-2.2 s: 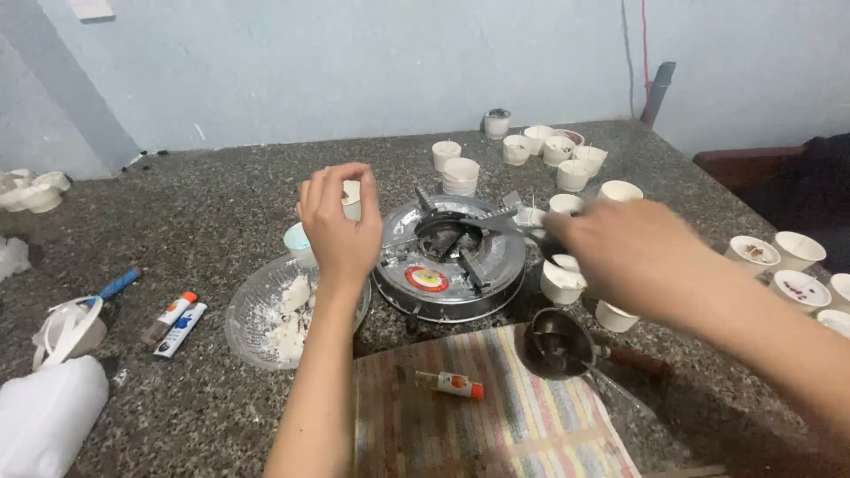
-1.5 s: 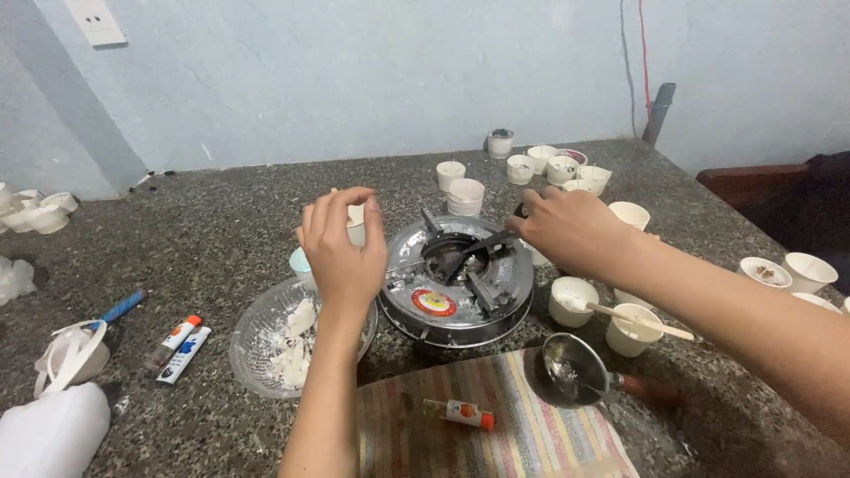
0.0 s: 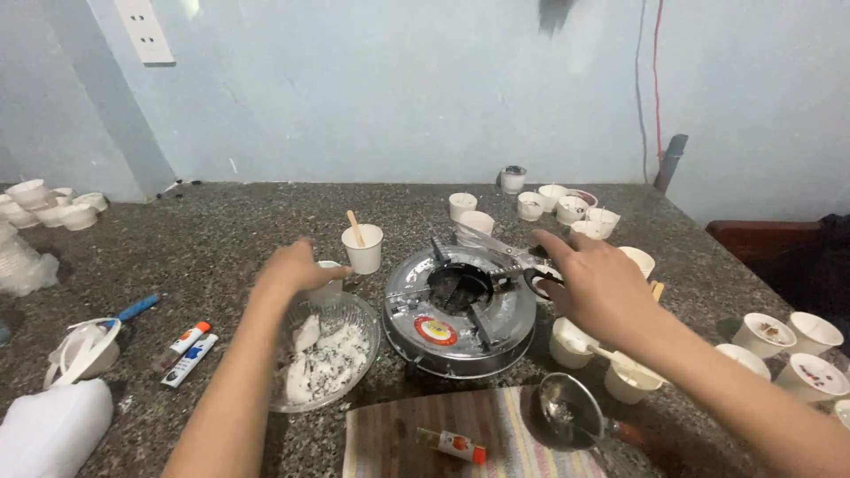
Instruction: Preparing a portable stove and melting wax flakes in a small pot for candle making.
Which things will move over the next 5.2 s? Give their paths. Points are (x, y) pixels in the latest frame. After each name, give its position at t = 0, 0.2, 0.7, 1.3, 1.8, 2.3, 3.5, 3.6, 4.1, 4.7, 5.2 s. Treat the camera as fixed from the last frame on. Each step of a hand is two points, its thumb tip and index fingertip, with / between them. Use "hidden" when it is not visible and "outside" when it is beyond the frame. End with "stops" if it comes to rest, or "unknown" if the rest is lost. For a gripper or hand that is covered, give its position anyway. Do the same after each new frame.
black-handled scissors: (515, 258) (527, 260) (500, 272) (473, 292) (454, 292) (464, 292) (470, 313) (470, 313) (495, 297) (495, 314) (507, 320)
paper cup with blue fuel gel: (325, 279) (327, 273) (366, 236) (424, 282) (421, 286) (426, 288) (438, 301) (434, 299) (436, 293) stops
blue fuel gel lump: hidden hidden hidden hidden hidden hidden hidden hidden (433, 279) (435, 300) (437, 302)
left hand: (352, 273)/(313, 251) (345, 291)/(318, 264) (373, 266)/(363, 202) (434, 310)/(417, 252) (428, 311)/(414, 251) (436, 316)/(421, 254) (448, 328)/(428, 256) (447, 322)/(425, 253) (443, 323)/(427, 249) (444, 327)/(430, 249) (447, 330)/(431, 256)
right hand: (545, 287)/(541, 240) (553, 291)/(548, 251) (531, 300)/(516, 259) (526, 312)/(488, 272) (506, 311)/(476, 277) (510, 310)/(484, 280) (529, 323)/(498, 310) (530, 325)/(496, 309) (529, 325)/(506, 285) (526, 342)/(503, 311) (531, 323)/(510, 325)

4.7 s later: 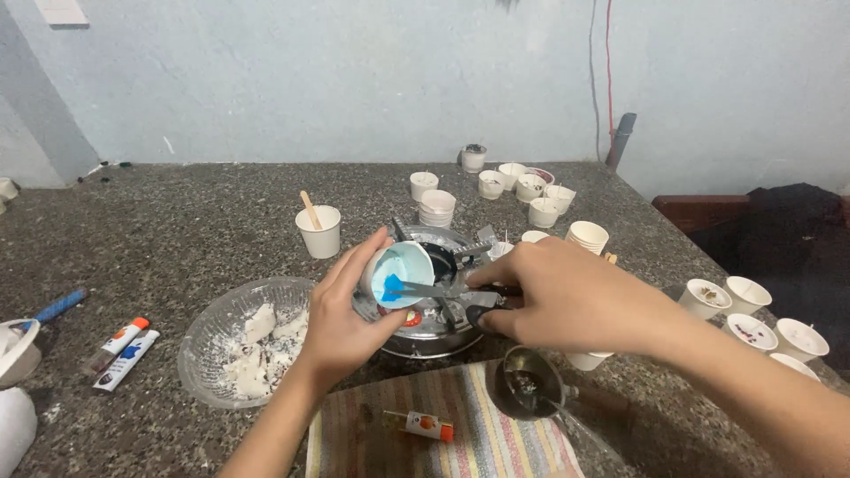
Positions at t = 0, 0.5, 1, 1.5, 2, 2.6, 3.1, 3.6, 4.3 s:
black-handled scissors: (456, 293) (468, 299) (483, 268) (516, 260) (547, 276) (533, 290) (534, 292) (521, 266) (487, 271)
paper cup with blue fuel gel: (397, 275) (400, 276) (375, 262) (331, 239) (291, 232) (281, 270) stops
blue fuel gel lump: (393, 283) (395, 284) (383, 240) (433, 220) (470, 239) (460, 256) (459, 254) (443, 215) (418, 230)
orange-capped lighter: (421, 424) (421, 424) (421, 424) (421, 424) (421, 424) (435, 430) (412, 319) (401, 251) (356, 262)
left hand: (404, 310)/(386, 229) (408, 312)/(388, 236) (403, 294)/(363, 238) (328, 241)/(331, 219) (312, 249)/(276, 210) (439, 432)/(438, 420) (438, 327)/(445, 312) (392, 219)/(416, 262) (331, 225)/(373, 273)
right hand: (487, 320)/(463, 290) (491, 300)/(470, 304) (506, 272)/(479, 277) (543, 281)/(523, 280) (573, 295)/(544, 286) (565, 306)/(528, 295) (557, 308)/(525, 297) (539, 289)/(515, 271) (515, 295)/(499, 269)

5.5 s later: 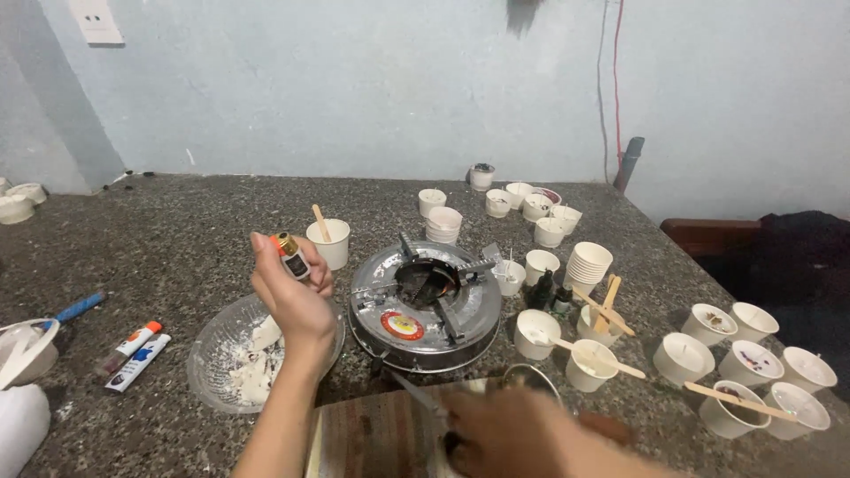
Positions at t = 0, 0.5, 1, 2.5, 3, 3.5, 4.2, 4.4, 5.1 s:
black-handled scissors: (436, 406) (396, 407) stops
orange-capped lighter: (291, 258) (333, 249) (456, 448) (436, 420) stops
small metal pot with wooden handle: (531, 382) (531, 382) (518, 401) (436, 268) (436, 267) (437, 260) (441, 253) (444, 253) (444, 260)
metal spoon: (563, 437) (563, 437) (563, 437) (433, 254) (435, 255) (432, 248) (435, 247) (437, 247) hidden
left hand: (256, 238)/(316, 265) (321, 231)/(333, 229) (446, 445)/(451, 437) (434, 232)/(438, 260) (438, 234)/(440, 258) (431, 227)/(434, 250) (437, 230)/(443, 254) (436, 225)/(429, 248) (454, 239)/(456, 260)
right hand: (503, 465)/(474, 463) (577, 420)/(556, 409) (591, 423)/(579, 413) (471, 313)/(469, 302) (473, 310)/(473, 305) (476, 307)/(474, 302) (480, 305)/(478, 281) (481, 303)/(478, 285) (478, 304)/(470, 286)

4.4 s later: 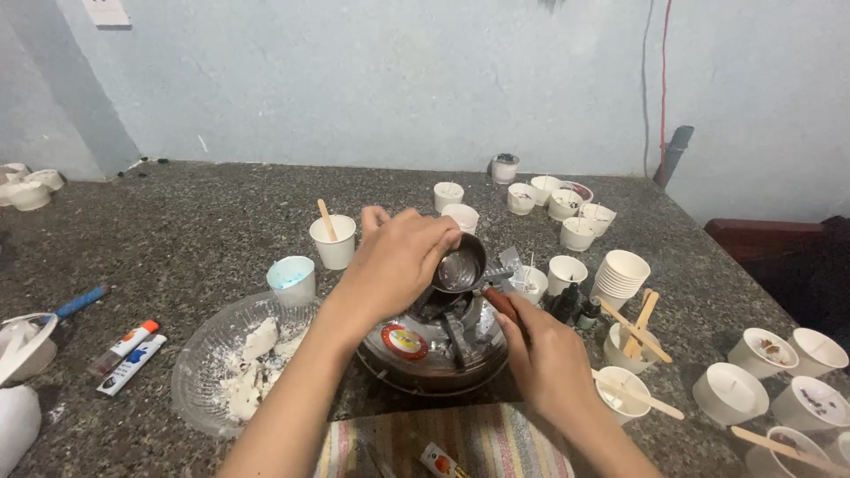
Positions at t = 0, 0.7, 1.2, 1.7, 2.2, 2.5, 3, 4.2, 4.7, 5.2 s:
small metal pot with wooden handle: (458, 264) (459, 275) (462, 265) (449, 281) (447, 284) (447, 284) (443, 284) (475, 255) stops
metal spoon: (449, 263) hidden hidden (449, 275) (436, 275) (434, 278) (430, 282) (402, 246) (412, 251) (416, 214)
left hand: (449, 234)/(441, 260) (470, 250)/(473, 272) (463, 248)/(460, 257) (459, 249)/(461, 271) (448, 241)/(436, 272) (454, 246)/(449, 268) (455, 244)/(438, 283) (376, 183)/(401, 221) (384, 186)/(411, 223) (361, 167)/(397, 190)
right hand: (500, 320)/(498, 298) (496, 322)/(488, 300) (503, 315)/(496, 291) (493, 325)/(486, 311) (496, 321)/(494, 303) (495, 320)/(494, 304) (493, 324)/(488, 304) (534, 298)/(524, 292) (535, 298)/(526, 290) (520, 303)/(514, 282)

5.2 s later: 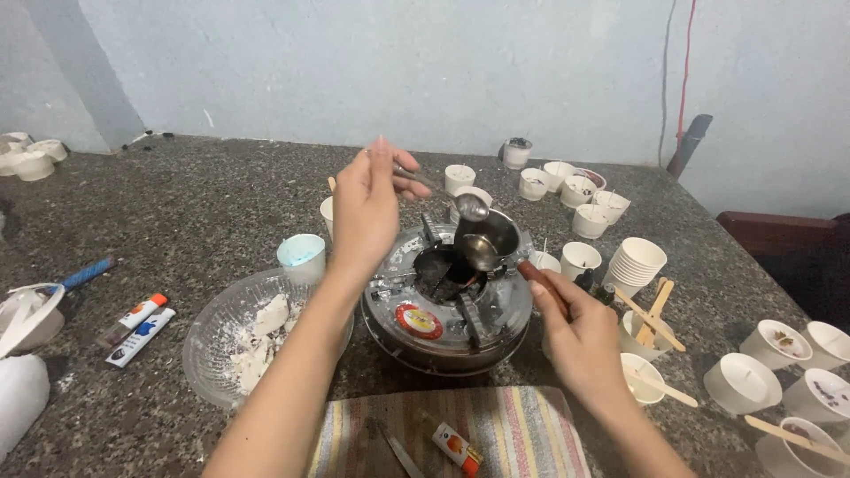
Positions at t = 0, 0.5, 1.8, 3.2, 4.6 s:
small metal pot with wooden handle: (486, 242) (476, 245) (464, 251) (458, 258) (460, 257)
metal spoon: (440, 190) (464, 241) (268, 331) (279, 314) (280, 318)
left hand: (381, 141)/(416, 167) (471, 225)/(475, 233) (224, 301)/(250, 314) (228, 298)/(265, 317) (272, 312)/(286, 303)
right hand: (536, 287)/(529, 266) (522, 298)/(521, 271) (518, 301)/(512, 277) (508, 303)/(506, 285) (511, 301)/(508, 283)

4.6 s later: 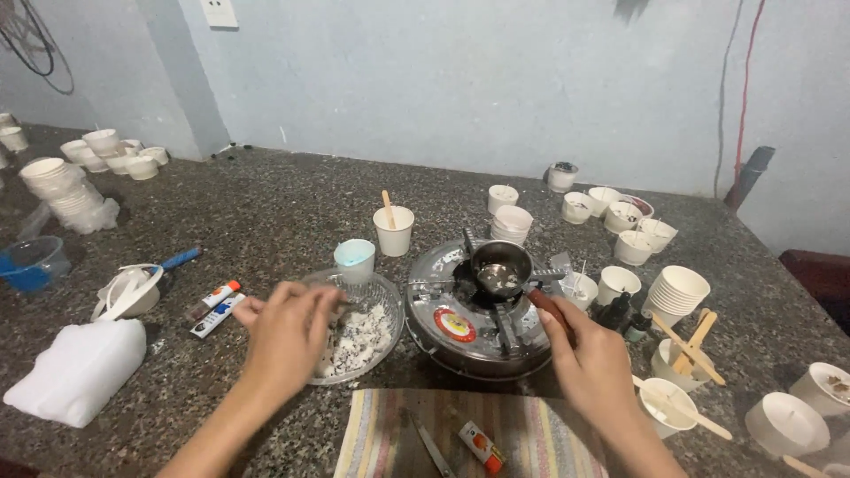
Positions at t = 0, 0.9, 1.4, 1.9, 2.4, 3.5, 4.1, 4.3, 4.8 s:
metal spoon: (337, 309) (344, 307) (355, 321) (351, 286) (487, 251) hidden hidden hidden hidden
left hand: (331, 303)/(343, 297) (316, 299)/(334, 305) (321, 318)/(337, 319) (290, 281)/(315, 281) (490, 213)/(490, 230) (539, 232)/(512, 249) (546, 234)/(536, 263) (527, 220)/(513, 248) (518, 220)/(494, 256)

